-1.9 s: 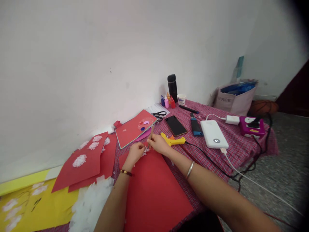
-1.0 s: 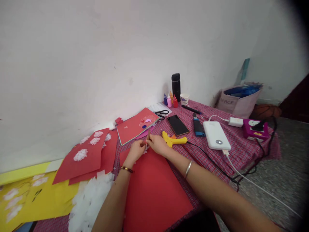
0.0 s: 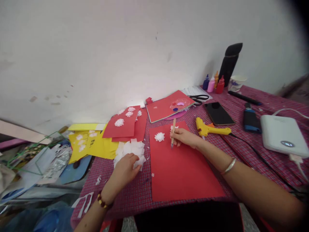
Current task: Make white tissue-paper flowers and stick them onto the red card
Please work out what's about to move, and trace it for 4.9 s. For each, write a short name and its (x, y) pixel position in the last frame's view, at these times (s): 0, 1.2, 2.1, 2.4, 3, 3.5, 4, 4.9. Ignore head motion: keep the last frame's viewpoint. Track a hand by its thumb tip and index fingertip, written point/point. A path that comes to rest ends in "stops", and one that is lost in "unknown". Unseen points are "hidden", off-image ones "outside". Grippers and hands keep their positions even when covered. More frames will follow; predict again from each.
thin wooden-handled craft tool: (173, 132) (178, 125) (177, 128) (181, 125) (197, 112) (191, 112) (189, 115) (183, 120)
small white tissue square: hidden (160, 143) (160, 137) (168, 135) (182, 119) (185, 127) hidden hidden
left hand: (139, 165)/(140, 163) (163, 140)/(161, 142) (159, 140)/(159, 140) (165, 139)/(168, 139) (180, 120)/(181, 120) (176, 131)/(179, 130) (173, 128)/(175, 129) (174, 127)/(174, 129)
right hand: (169, 136)/(172, 138) (173, 126)/(170, 130) (168, 132)/(167, 132) (170, 128)/(171, 134) (186, 113)/(184, 117) (186, 117)/(185, 123) (183, 121)/(182, 124) (181, 122)/(179, 126)

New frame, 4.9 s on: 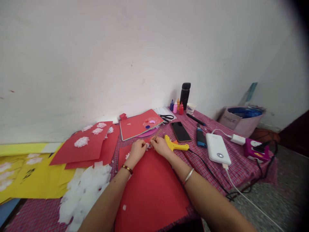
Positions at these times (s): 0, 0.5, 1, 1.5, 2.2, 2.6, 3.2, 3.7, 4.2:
thin wooden-handled craft tool: (153, 138) (152, 140) (149, 144) (149, 143) (146, 147) stops
small white tissue square: hidden (129, 176) (129, 176) (129, 165) (130, 162) stops
left hand: (145, 145)/(146, 147) (143, 144)/(146, 142) (120, 201)/(123, 204) (130, 165)/(130, 171) (132, 163)/(135, 162) (129, 160)/(133, 160) (129, 160)/(133, 157) (129, 160)/(126, 159) (130, 161)/(130, 160)
right hand: (151, 141)/(150, 144) (151, 141)/(151, 143) (144, 148)/(143, 151) (142, 148)/(142, 151) (138, 151)/(137, 153) (137, 152)/(136, 154) (136, 152)/(135, 154) (137, 152)/(135, 153) (137, 151)/(137, 155)

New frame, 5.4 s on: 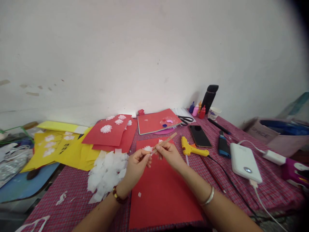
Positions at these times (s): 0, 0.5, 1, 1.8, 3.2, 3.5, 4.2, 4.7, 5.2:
thin wooden-handled craft tool: (165, 142) (175, 135) (173, 136) hidden (157, 149) (168, 140) (167, 142) (167, 142) (165, 145)
small white tissue square: (152, 153) (167, 144) (166, 145) hidden hidden hidden hidden hidden hidden
small white tissue square: hidden hidden hidden hidden (93, 182) (137, 153) (151, 154) (149, 152) (154, 155)
left hand: (150, 155)/(151, 156) (155, 167)/(157, 169) (155, 170)/(157, 172) (155, 169)/(157, 172) (95, 184)/(94, 186) (138, 153)/(137, 157) (151, 153)/(151, 155) (148, 152)/(147, 153) (153, 157)/(152, 160)
right hand: (157, 146)/(156, 151) (169, 136)/(168, 141) (168, 140)/(167, 143) unknown

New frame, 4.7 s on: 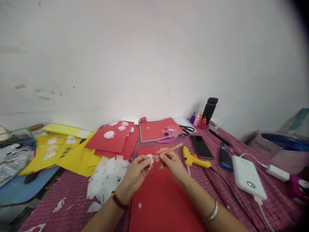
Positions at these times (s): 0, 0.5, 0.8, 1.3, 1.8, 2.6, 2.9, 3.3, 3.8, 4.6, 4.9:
thin wooden-handled craft tool: (169, 151) (168, 153) (168, 153) (166, 151) (181, 143) (172, 146) (171, 147) (171, 147) (170, 148) (175, 146) (171, 148)
small white tissue square: (152, 160) (156, 163) (154, 162) (153, 163) (168, 148) (167, 154) hidden hidden hidden hidden hidden
left hand: (151, 160)/(150, 160) (155, 165)/(155, 168) (152, 162)/(151, 165) (154, 163)/(155, 160) (152, 161)/(152, 160) (157, 180)/(160, 182) stops
right hand: (160, 154)/(158, 153) (157, 157)/(158, 161) (159, 159)/(157, 160) (160, 156)/(157, 157) (169, 147)/(168, 147) (167, 151)/(166, 151) (167, 152)/(165, 152) (167, 152)/(164, 151) (167, 152)/(164, 153) (170, 146)/(169, 152) (168, 148)/(167, 154)

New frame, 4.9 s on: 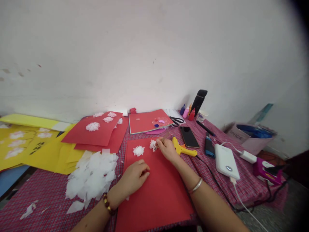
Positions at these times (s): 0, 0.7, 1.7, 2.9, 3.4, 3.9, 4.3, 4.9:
thin wooden-handled craft tool: (161, 140) (162, 139) (169, 137) (163, 140) (160, 138) (159, 141) (159, 143) (172, 138)
white tissue scrap: (76, 207) (76, 207) (76, 207) (76, 207) (76, 207) (77, 207) (79, 206) (128, 184)
left hand: (147, 173)/(150, 174) (146, 174)/(148, 176) (153, 147)/(153, 148) (151, 146)/(152, 147) (141, 137)/(142, 139) (68, 205)/(74, 202) (78, 205)/(74, 207) (140, 154)/(141, 157)
right hand: (158, 140)/(157, 146) (158, 140)/(157, 144) (164, 135)/(162, 140) (158, 140)/(157, 144) (157, 139)/(155, 144) unknown

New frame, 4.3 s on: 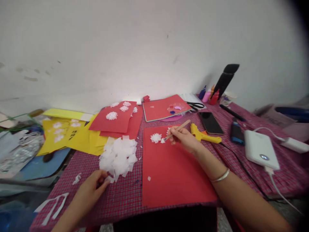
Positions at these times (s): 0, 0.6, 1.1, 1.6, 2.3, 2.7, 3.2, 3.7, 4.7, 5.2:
thin wooden-handled craft tool: (178, 130) (192, 124) (189, 128) (191, 128) (191, 128) (192, 127) (189, 128) (190, 127) (193, 126) (193, 126)
white tissue scrap: (110, 179) (148, 166) (148, 166) hidden hidden hidden hidden hidden hidden hidden
left hand: (110, 179)/(107, 180) (158, 139)/(160, 143) (170, 131)/(172, 134) (172, 131)/(173, 133) (169, 130)/(170, 132) (168, 129)/(168, 131) (168, 129)/(168, 131) (169, 129)/(168, 132) (172, 133)/(174, 135) (172, 132)/(173, 134)
right hand: (171, 130)/(169, 136) (184, 122)/(180, 124) (182, 127)/(180, 133) (183, 126)/(181, 131) (183, 126)/(181, 131) (184, 125)/(180, 130) (180, 126)/(178, 130) (181, 125)/(178, 130) (186, 124)/(182, 128) (186, 124)/(182, 128)

